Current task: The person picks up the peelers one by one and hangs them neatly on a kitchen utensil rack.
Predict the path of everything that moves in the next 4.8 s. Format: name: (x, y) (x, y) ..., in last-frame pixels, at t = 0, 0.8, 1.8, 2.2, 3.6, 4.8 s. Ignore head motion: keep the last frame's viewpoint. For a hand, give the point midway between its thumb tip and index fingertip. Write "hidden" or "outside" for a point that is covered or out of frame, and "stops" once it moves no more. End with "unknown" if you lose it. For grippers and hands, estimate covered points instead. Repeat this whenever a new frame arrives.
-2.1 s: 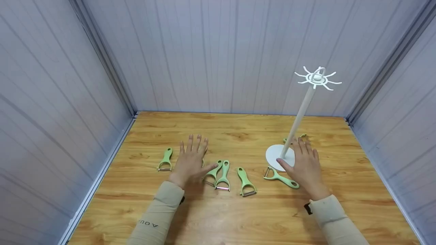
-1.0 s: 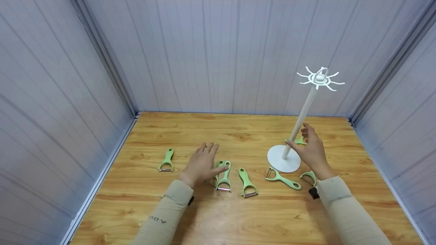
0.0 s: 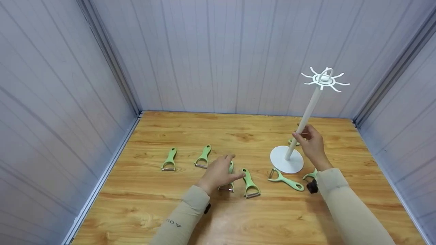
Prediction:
green peeler: (249, 183) (250, 183) (252, 180) (253, 180) (259, 149) (266, 127)
left hand: (238, 163) (247, 178) (252, 174) (253, 180) (258, 145) (266, 124)

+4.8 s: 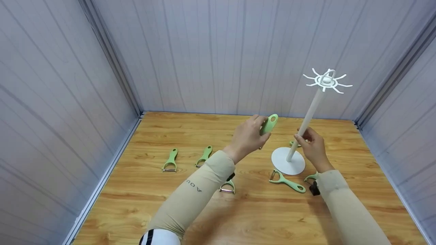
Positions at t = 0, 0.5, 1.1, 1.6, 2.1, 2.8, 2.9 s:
green peeler: (268, 129) (271, 119) (278, 105) (285, 101) (293, 98) (300, 96) (302, 97)
left hand: (267, 125) (272, 116) (278, 104) (285, 98) (294, 95) (302, 94) (303, 94)

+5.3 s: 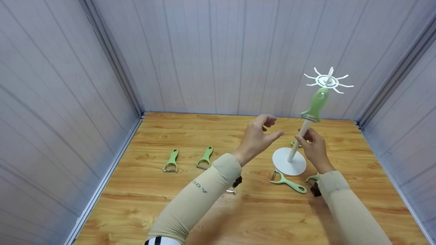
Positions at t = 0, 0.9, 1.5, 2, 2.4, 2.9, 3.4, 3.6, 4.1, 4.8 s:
green peeler: hidden (220, 174) (220, 174) (220, 174) (220, 174) (221, 172) (220, 172) (220, 172) (220, 167) (224, 154)
left hand: (278, 126) (250, 134) (238, 142) (228, 154) (223, 163) (222, 165) (222, 168) (219, 171) (221, 166) (225, 151)

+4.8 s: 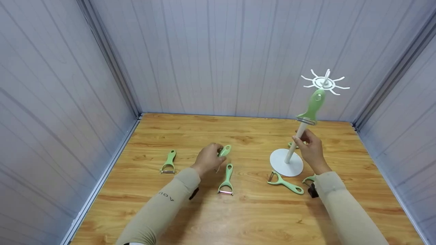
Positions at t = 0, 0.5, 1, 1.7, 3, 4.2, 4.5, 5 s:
green peeler: (221, 155) (227, 144) (232, 135) (239, 120) (262, 102) (287, 98) (291, 96) (299, 99)
left hand: (223, 152) (229, 141) (234, 131) (242, 117) (265, 99) (290, 94) (293, 93) (300, 95)

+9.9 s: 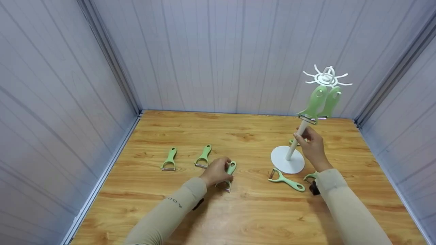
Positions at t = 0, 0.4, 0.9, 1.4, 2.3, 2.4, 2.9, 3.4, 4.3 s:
pale mint green peeler: (229, 175) (227, 173) (229, 170) (235, 153) (246, 131) (247, 128) (254, 118) (263, 108) (287, 96)
left hand: (230, 169) (226, 172) (230, 169) (236, 152) (248, 129) (248, 126) (255, 117) (263, 107) (287, 95)

